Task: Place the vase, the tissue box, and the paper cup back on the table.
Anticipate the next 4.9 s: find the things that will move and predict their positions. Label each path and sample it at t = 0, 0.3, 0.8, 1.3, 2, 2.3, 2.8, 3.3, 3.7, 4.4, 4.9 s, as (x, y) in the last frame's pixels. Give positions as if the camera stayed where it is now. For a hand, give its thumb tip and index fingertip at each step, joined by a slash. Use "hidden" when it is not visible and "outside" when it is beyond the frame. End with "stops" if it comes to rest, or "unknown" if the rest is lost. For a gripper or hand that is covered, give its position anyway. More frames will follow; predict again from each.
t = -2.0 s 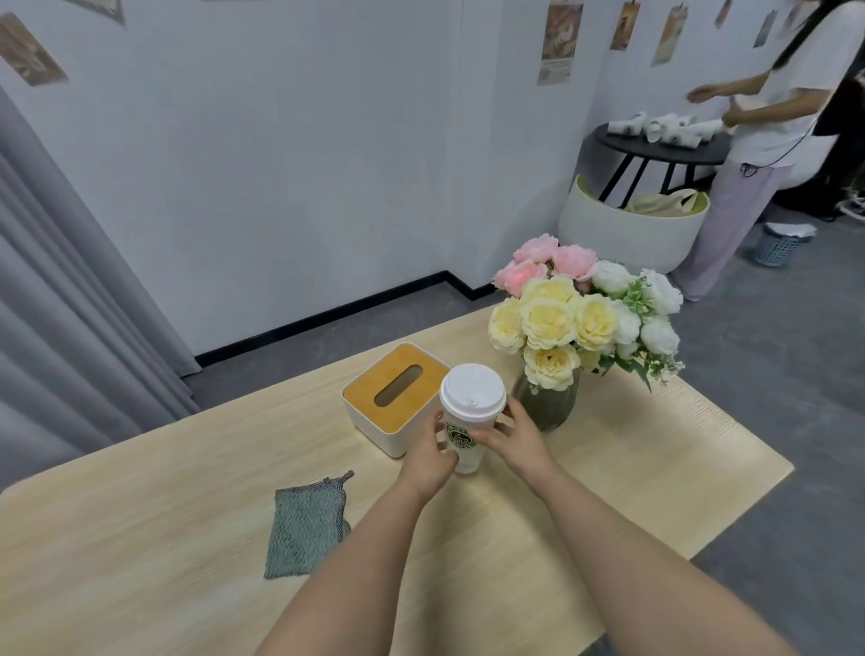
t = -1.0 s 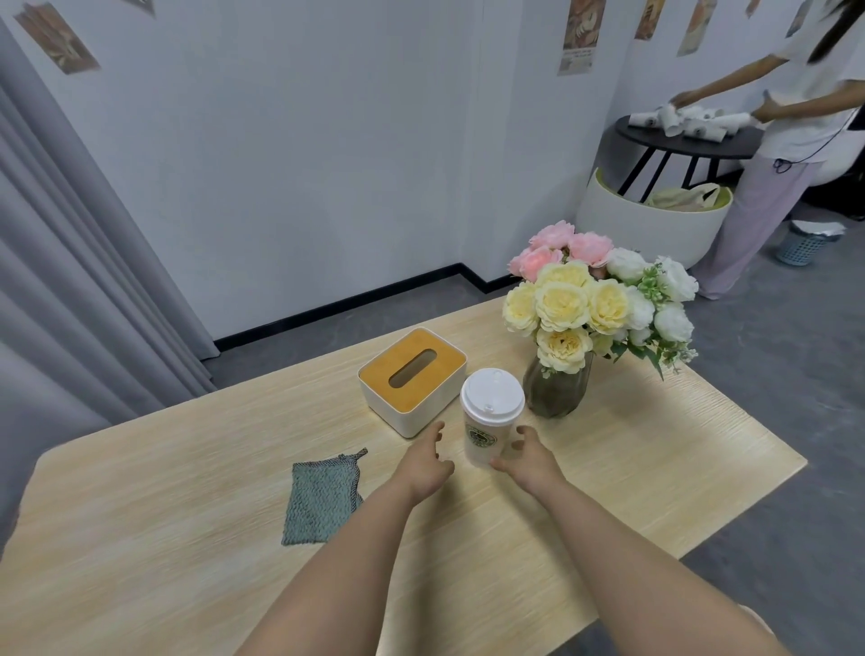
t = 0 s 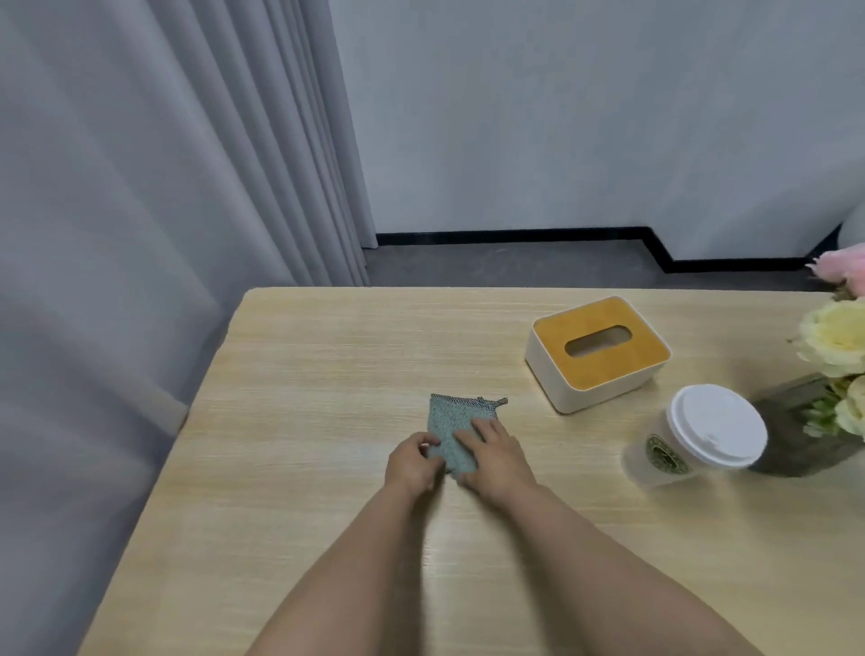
green knitted cleaning cloth: (461, 433) (433, 422) (365, 368) (325, 348) (309, 322) (378, 291) (376, 295) (344, 328) (319, 365) (313, 396) (303, 413)
left hand: (438, 464)/(441, 446) (400, 449)/(414, 433) (288, 381)/(291, 364) (290, 369)/(287, 343) (289, 368)/(288, 348) (289, 368)/(288, 348) (288, 368)/(290, 348) (289, 370)/(290, 350) (289, 370)/(289, 350) (289, 372)/(290, 350) (281, 397)/(285, 369)
right hand: (456, 471)/(456, 424) (416, 460)/(420, 413) (348, 392)/(367, 360) (313, 375)/(325, 346) (300, 348)/(301, 324) (372, 301)/(387, 284) (369, 309)/(383, 292) (337, 355)/(347, 331) (303, 400)/(312, 372) (302, 436)/(306, 403) (286, 445)/(300, 410)

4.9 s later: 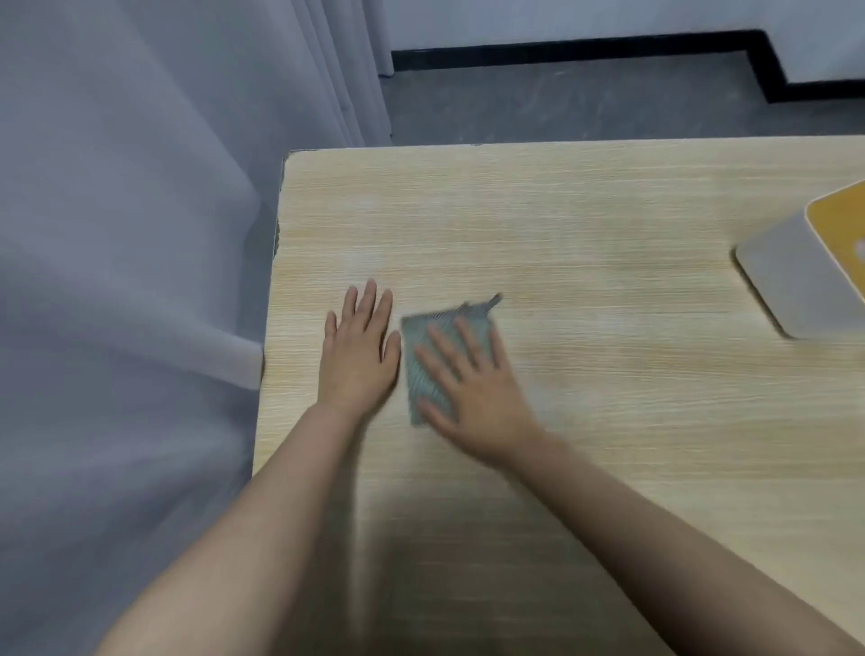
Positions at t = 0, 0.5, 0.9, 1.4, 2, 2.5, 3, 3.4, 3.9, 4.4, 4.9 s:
green knitted cleaning cloth: (451, 363) (542, 299) (476, 366) (442, 446) (446, 481) (521, 425) (537, 436) (473, 552) (451, 619) (507, 610) (479, 501)
left hand: (390, 327)/(383, 284) (377, 404)/(366, 361) (375, 405)/(366, 362) (375, 407)/(366, 362) (372, 417)/(364, 372) (365, 508)/(356, 442) (363, 508)/(355, 451) (352, 541)/(345, 488) (349, 625)/(340, 539) (346, 597)/(339, 543) (337, 591)/(336, 541)
right hand: (419, 396)/(420, 343) (500, 318)/(522, 274) (450, 400)/(448, 346) (430, 490)/(416, 433) (432, 528)/(419, 469) (480, 451)/(497, 395) (501, 460)/(515, 396) (460, 600)/(447, 531) outside/(422, 604) (472, 651)/(471, 571) (445, 540)/(446, 456)

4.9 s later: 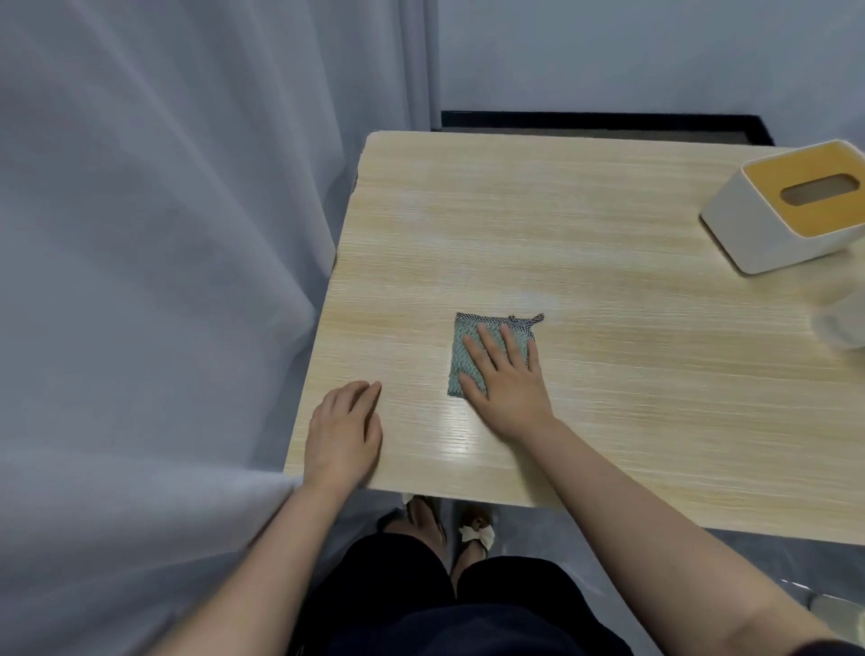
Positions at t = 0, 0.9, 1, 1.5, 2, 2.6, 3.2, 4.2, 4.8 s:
green knitted cleaning cloth: (492, 357) (441, 202) (440, 185) (375, 167) (376, 170) (381, 175) (377, 181) (430, 182) (446, 194)
left hand: (374, 415)/(374, 393) (386, 235)/(380, 210) (387, 234)/(382, 212) (386, 242)/(381, 221) (387, 243)/(384, 222) (391, 245)/(389, 226) (390, 242)/(388, 229) (393, 309)/(390, 279) (393, 315)/(391, 286)
right hand: (464, 375)/(468, 330) (416, 211)/(424, 183) (415, 194)/(424, 167) (353, 178)/(351, 155) (357, 182)/(352, 158) (359, 188)/(357, 164) (355, 194)/(352, 170) (403, 190)/(418, 166) (417, 200)/(436, 177)

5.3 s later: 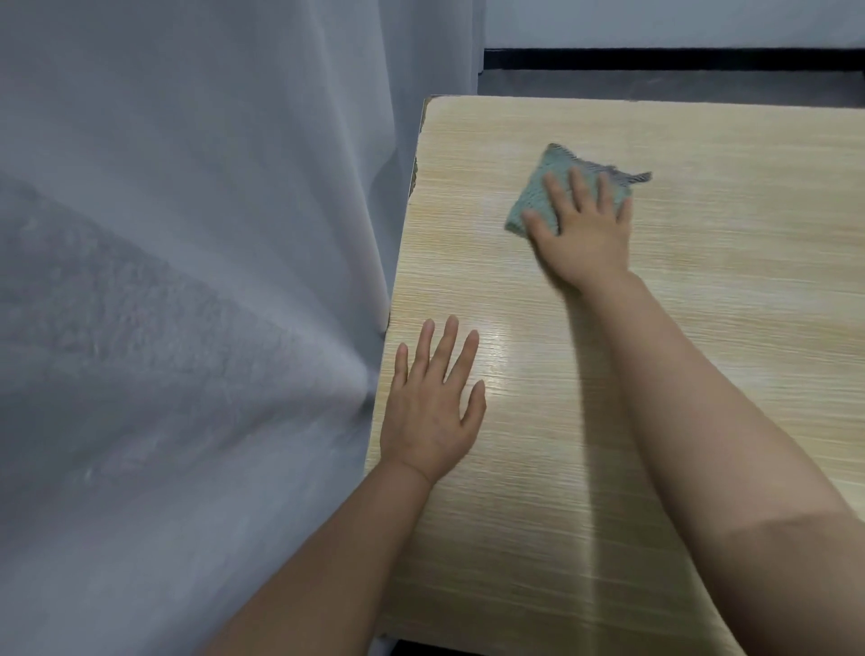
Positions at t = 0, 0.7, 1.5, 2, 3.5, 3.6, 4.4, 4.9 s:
green knitted cleaning cloth: (568, 197) (598, 222) (500, 288) (593, 288) (456, 380) (428, 401) (526, 395) (418, 447)
left hand: (477, 381)/(468, 333) (478, 380)/(470, 330) (466, 485)/(460, 428) (463, 504)/(458, 443) (444, 535)/(441, 481) (445, 536)/(440, 484) (445, 536)/(443, 478) (441, 602)/(436, 548)
right hand: (527, 213)/(551, 176) (558, 235)/(580, 198) (460, 307)/(476, 263) (551, 306)/(572, 265) (417, 408)/(426, 352) (390, 437)/(387, 378) (491, 420)/(497, 365) (383, 484)/(375, 428)

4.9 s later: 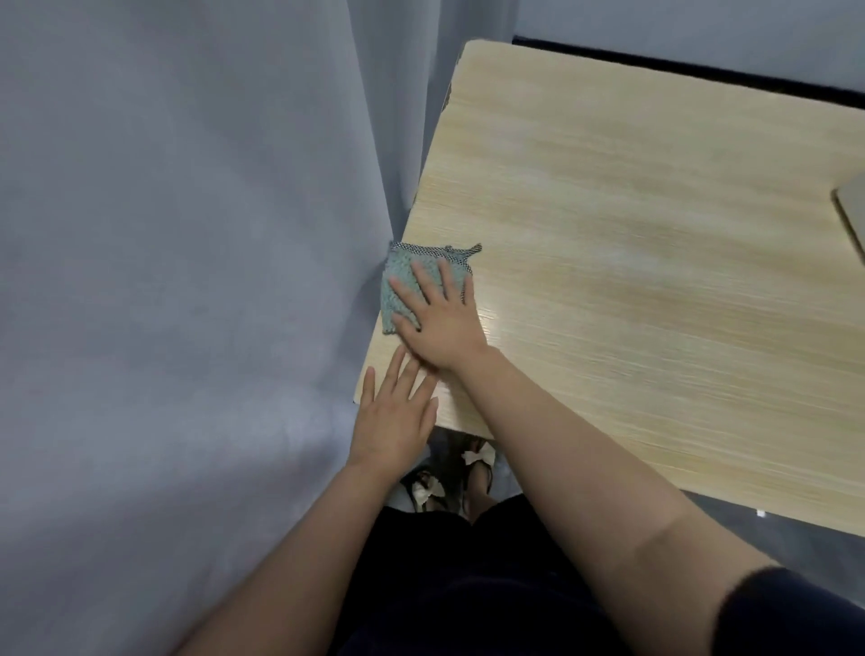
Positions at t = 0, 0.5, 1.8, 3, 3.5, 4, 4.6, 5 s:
green knitted cleaning cloth: (427, 289) (497, 297) (394, 376) (392, 380) (500, 384) (537, 405) (543, 411) (561, 420)
left hand: (430, 399)/(428, 375) (411, 429)/(417, 395) (362, 458)/(359, 423) (364, 454)/(354, 412) (393, 442)/(393, 409) (394, 452)/(385, 422) (486, 454)/(518, 409) (550, 458)/(542, 446)
right hand: (398, 310)/(396, 273) (467, 310)/(476, 275) (382, 419)/(370, 389) (391, 425)/(387, 404) (464, 404)/(469, 357) (503, 430)/(507, 381) (548, 481)/(550, 426) (593, 449)/(591, 410)

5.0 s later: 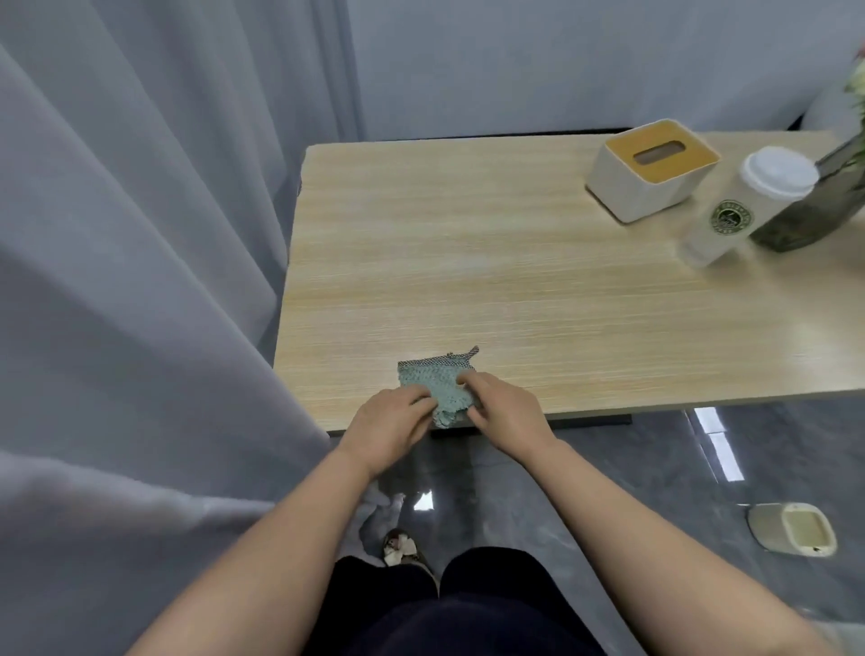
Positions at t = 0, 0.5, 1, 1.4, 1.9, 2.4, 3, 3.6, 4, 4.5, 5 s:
green knitted cleaning cloth: (437, 387) (639, 363) outside outside outside outside outside outside (845, 654) (849, 653) outside
left hand: (432, 417)/(431, 415) (612, 322)/(619, 326) outside outside outside outside outside outside (864, 652)/outside (856, 646)/outside outside
right hand: (467, 401)/(458, 372) (672, 345)/(677, 347) outside outside outside outside outside outside outside outside outside

